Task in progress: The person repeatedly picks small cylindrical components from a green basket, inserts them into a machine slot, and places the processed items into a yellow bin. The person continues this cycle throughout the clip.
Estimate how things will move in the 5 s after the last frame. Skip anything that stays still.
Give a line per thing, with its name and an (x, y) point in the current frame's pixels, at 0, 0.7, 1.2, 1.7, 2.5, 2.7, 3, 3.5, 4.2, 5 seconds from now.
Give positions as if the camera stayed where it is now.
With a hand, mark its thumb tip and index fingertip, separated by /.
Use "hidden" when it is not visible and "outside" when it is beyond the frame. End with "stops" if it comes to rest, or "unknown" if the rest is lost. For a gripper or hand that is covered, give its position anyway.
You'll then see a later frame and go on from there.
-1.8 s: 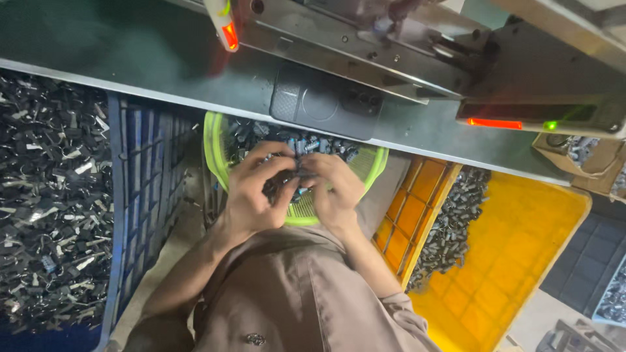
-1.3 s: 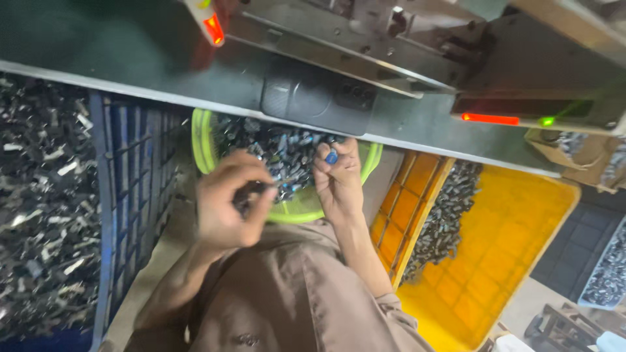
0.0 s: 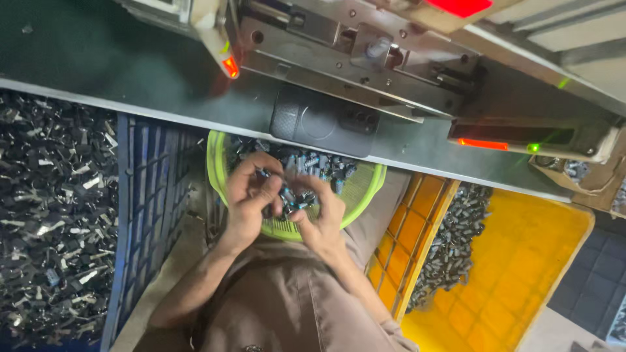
small blue cylindrical component: (265, 174) (314, 190) (357, 173) hidden hidden hidden hidden hidden hidden hidden
small blue cylindrical component: hidden hidden hidden hidden hidden (319, 197) (339, 200) (337, 193) (346, 182) (371, 48)
left hand: (277, 182)/(276, 175) (300, 196)/(294, 192) (193, 225)/(231, 209) (290, 195)/(289, 182) (303, 201)/(303, 187) (307, 222)/(317, 202) (318, 205)/(324, 194) (312, 257)/(316, 238) (292, 205)/(287, 210) (287, 195)/(288, 186)
right hand: (290, 209)/(300, 179) (320, 194)/(334, 184) (351, 174)/(372, 167) (385, 60)/(384, 49) (317, 187)/(322, 169) (329, 211)/(323, 200) (337, 198)/(348, 190) (339, 193)/(342, 185) (345, 182)/(367, 180) (335, 180)/(322, 173)

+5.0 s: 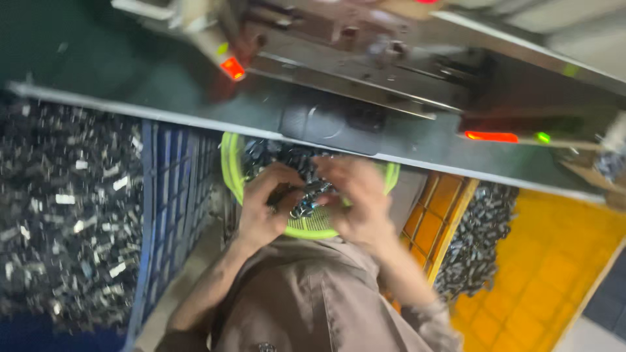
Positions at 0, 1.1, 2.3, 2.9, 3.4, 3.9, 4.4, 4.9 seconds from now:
small blue cylindrical component: hidden hidden hidden (327, 198) (336, 204) (337, 201) (378, 41) (378, 47)
left hand: (299, 195)/(299, 185) (274, 245)/(288, 229) (311, 201)/(310, 191) (302, 208)/(316, 198) (320, 213)/(320, 202) (315, 258)/(314, 237) (302, 213)/(303, 211) (279, 196)/(280, 197)
right hand: (344, 178)/(331, 171) (305, 201)/(316, 195) unknown

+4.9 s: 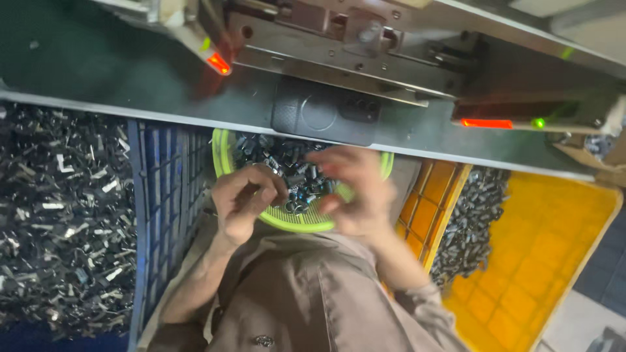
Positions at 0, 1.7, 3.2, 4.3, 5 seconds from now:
small blue cylindrical component: hidden hidden (331, 186) (323, 207) (362, 43)
left hand: (274, 191)/(275, 192) (294, 162)/(295, 152) (314, 196)/(322, 189) (313, 204)/(318, 205) (289, 193)/(293, 182)

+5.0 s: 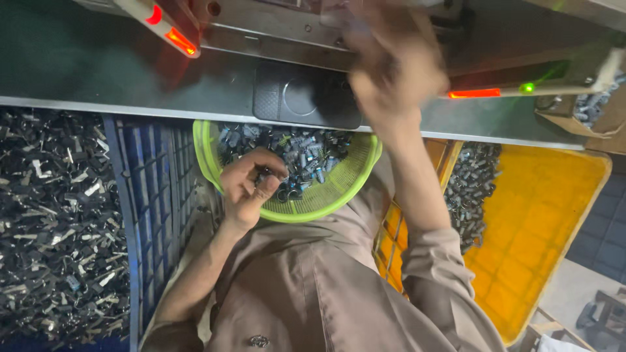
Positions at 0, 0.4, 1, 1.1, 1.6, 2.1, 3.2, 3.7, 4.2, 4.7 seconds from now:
small blue cylindrical component: (337, 17) (345, 6) hidden hidden hidden hidden hidden hidden hidden hidden
small blue cylindrical component: hidden hidden (319, 171) (317, 169) (368, 65) (340, 9) (340, 9) hidden hidden hidden
small blue cylindrical component: hidden hidden hidden hidden hidden hidden (325, 177) (349, 164) outside (347, 3)
left hand: (276, 182)/(280, 170) (272, 195)/(277, 185) (302, 177)/(301, 165) (302, 178)/(299, 172) (287, 191)/(283, 175) (305, 151)/(310, 142) (314, 187)/(315, 172) (280, 179)/(283, 168) (273, 185)/(288, 189) (272, 174)/(285, 180)
right hand: (369, 51)/(385, 39) (373, 67)/(359, 52) (321, 175)/(328, 165) (321, 169)/(336, 160) (365, 72)/(376, 76) (370, 54)/(356, 29) (335, 175)/(340, 173) (344, 169)/(358, 152) outside (322, 150)/(327, 134)

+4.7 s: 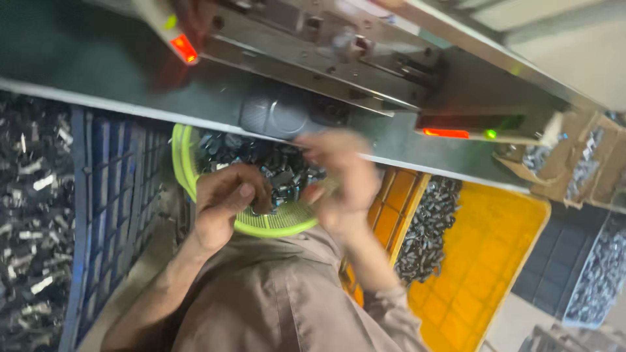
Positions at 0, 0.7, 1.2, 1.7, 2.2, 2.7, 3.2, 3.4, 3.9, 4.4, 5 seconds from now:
small blue cylindrical component: hidden hidden hidden hidden hidden (293, 199) (292, 202) (299, 195) (321, 164) (340, 38) (341, 44)
left hand: (251, 187)/(263, 195) (282, 200)/(278, 192) (255, 246)/(271, 229) (264, 198)/(264, 183) (284, 183)/(287, 179) (269, 206)/(285, 196) (283, 204)/(284, 193) (290, 196)/(287, 191) (243, 177)/(238, 158) (250, 176)/(244, 163) (270, 193)/(265, 187)
right hand: (304, 169)/(310, 155) (295, 198)/(315, 187) (300, 184)/(309, 176) (360, 42)/(365, 41) (348, 103)/(352, 96) (308, 200)/(304, 184) (297, 200)/(307, 189) (298, 197)/(317, 192) (321, 166)/(337, 158) (357, 61)/(353, 52) (292, 187)/(303, 183)

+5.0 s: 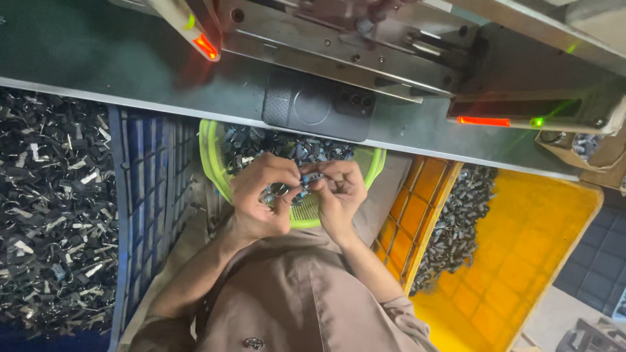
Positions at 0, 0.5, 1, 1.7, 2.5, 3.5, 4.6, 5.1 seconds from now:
small blue cylindrical component: (310, 179) (324, 164) hidden hidden hidden hidden hidden hidden
small blue cylindrical component: hidden hidden hidden (304, 188) (332, 160) (369, 19) hidden hidden
small blue cylindrical component: hidden hidden hidden hidden hidden hidden (309, 172) (385, 54)
left hand: (294, 185)/(289, 179) (39, 225)/(70, 215) (273, 168)/(273, 153) (294, 186)/(293, 180) (277, 207)/(272, 199) (259, 175)/(270, 178) (278, 200)/(289, 192) (271, 189)/(270, 178)
right hand: (317, 178)/(327, 173) (325, 161)/(333, 154) (372, 26)/(362, 27) (318, 190)/(319, 185) (328, 166)/(336, 151) (305, 166)/(306, 146) (315, 173)/(325, 164) (394, 78)/(416, 77)

